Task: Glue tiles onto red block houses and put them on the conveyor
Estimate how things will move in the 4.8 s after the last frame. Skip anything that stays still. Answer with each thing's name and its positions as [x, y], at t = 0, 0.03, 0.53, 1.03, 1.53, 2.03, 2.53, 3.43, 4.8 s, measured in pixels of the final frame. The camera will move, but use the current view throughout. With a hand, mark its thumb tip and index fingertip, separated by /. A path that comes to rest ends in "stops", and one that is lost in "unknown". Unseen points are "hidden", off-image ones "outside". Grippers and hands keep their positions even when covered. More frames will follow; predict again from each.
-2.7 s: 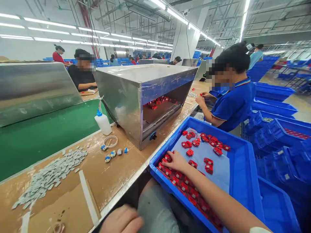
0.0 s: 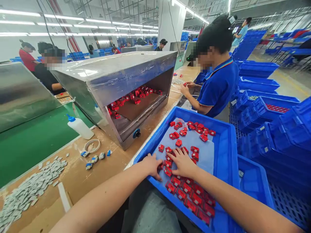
bunch of red block houses: [170, 157] [169, 156] [169, 154] [169, 151] [168, 146] [108, 115] hidden hidden hidden
bunch of red block houses: hidden hidden hidden hidden hidden hidden [161, 173] [167, 176] [169, 160]
left hand: [160, 183]/[162, 162] [160, 186]/[161, 163] [158, 183]/[163, 170] [152, 177]/[162, 171] [156, 173]/[160, 168] [155, 180]/[163, 170] [158, 176]/[163, 169] [156, 123]/[156, 116] [162, 162]/[160, 161]
right hand: [169, 171]/[165, 152] [169, 171]/[165, 152] [165, 161]/[166, 149] [172, 155]/[169, 149] [165, 148]/[165, 145] [107, 126]/[105, 120] [152, 161]/[149, 156] [170, 188]/[160, 180] [173, 169]/[164, 162]

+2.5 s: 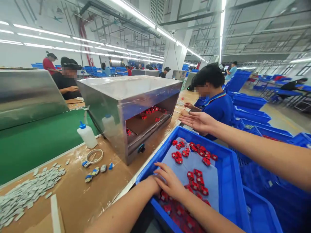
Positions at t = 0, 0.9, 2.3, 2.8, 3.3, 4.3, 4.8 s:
bunch of red block houses: [164, 195] [168, 200] [171, 181] [162, 131] hidden hidden hidden
bunch of red block houses: [177, 157] [177, 157] [177, 157] [177, 157] [177, 157] [174, 148] [175, 148]
left hand: [159, 199]/[164, 191] [163, 139]/[163, 132] [166, 182]/[164, 181] [166, 194]/[159, 190] [165, 193]/[159, 188] [163, 188]/[159, 189] [164, 189]/[159, 189]
right hand: [156, 179]/[153, 174] [171, 216]/[160, 204] [175, 192]/[165, 183] [164, 127]/[162, 128] [161, 116]/[161, 115] [170, 152]/[174, 147] [172, 151]/[174, 146]

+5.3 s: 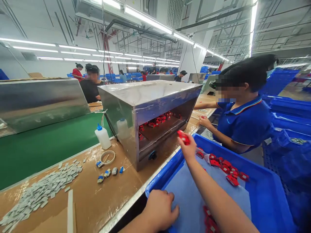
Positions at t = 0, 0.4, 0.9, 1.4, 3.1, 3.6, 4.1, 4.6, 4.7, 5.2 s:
bunch of red block houses: [184, 137] [155, 124] hidden hidden hidden hidden hidden hidden hidden hidden
bunch of red block houses: [216, 161] [216, 161] [216, 159] [208, 154] [213, 155] [178, 115] hidden hidden hidden hidden
bunch of red block houses: hidden hidden [197, 168] [197, 168] [197, 168] [197, 168] [197, 168] [196, 165] [198, 164] [172, 118]
right hand: [179, 138]/[182, 135] [154, 130]/[155, 123] [212, 159]/[222, 157] [205, 157]/[208, 153] [207, 148]/[210, 147] [175, 112]/[178, 110] [194, 121]/[191, 121] [190, 164]/[192, 166] [192, 159]/[195, 165] [173, 117]/[173, 118]

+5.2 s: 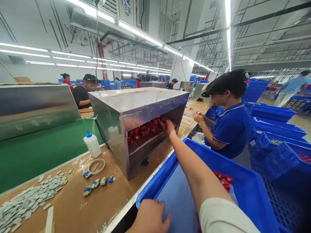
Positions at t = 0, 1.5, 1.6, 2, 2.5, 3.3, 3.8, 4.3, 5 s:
bunch of red block houses: hidden hidden [206, 166] [173, 140] hidden hidden hidden hidden hidden
bunch of red block houses: [225, 181] [225, 181] [225, 181] [225, 181] [225, 181] [214, 171] [210, 172] [205, 172] [222, 162]
left hand: [168, 216]/[163, 214] [168, 213]/[163, 214] [167, 213]/[163, 215] [168, 216]/[162, 214] [166, 213]/[162, 212] [166, 209]/[163, 210] unknown

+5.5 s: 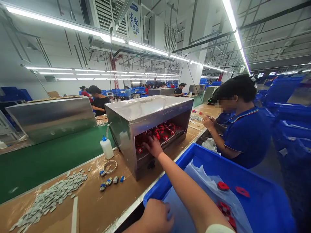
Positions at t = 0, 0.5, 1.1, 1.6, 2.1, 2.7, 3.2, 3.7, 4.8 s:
pair of red block houses: [232, 189] [234, 187] [233, 177] hidden hidden hidden hidden hidden hidden
bunch of red block houses: hidden [213, 209] [213, 209] [213, 209] [213, 209] [210, 217] [209, 213] [209, 201] [152, 141]
right hand: [145, 142]/[146, 138] [233, 176]/[237, 174] [224, 170]/[231, 174] unknown

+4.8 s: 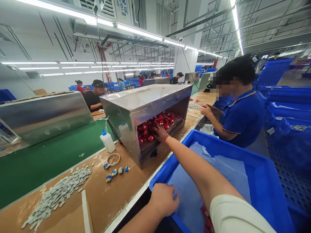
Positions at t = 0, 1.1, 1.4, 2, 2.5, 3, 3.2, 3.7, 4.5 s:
bunch of red block houses: hidden [206, 209] [199, 205] [179, 195] [179, 195] [183, 187] [190, 172] [152, 136] [145, 138]
right hand: [153, 134]/[150, 128] [201, 221]/[203, 197] [194, 217]/[195, 198] [182, 212]/[177, 201] [183, 218]/[177, 201] [183, 198]/[178, 189] [186, 171]/[184, 168] [148, 143]/[147, 134] [143, 150]/[142, 139]

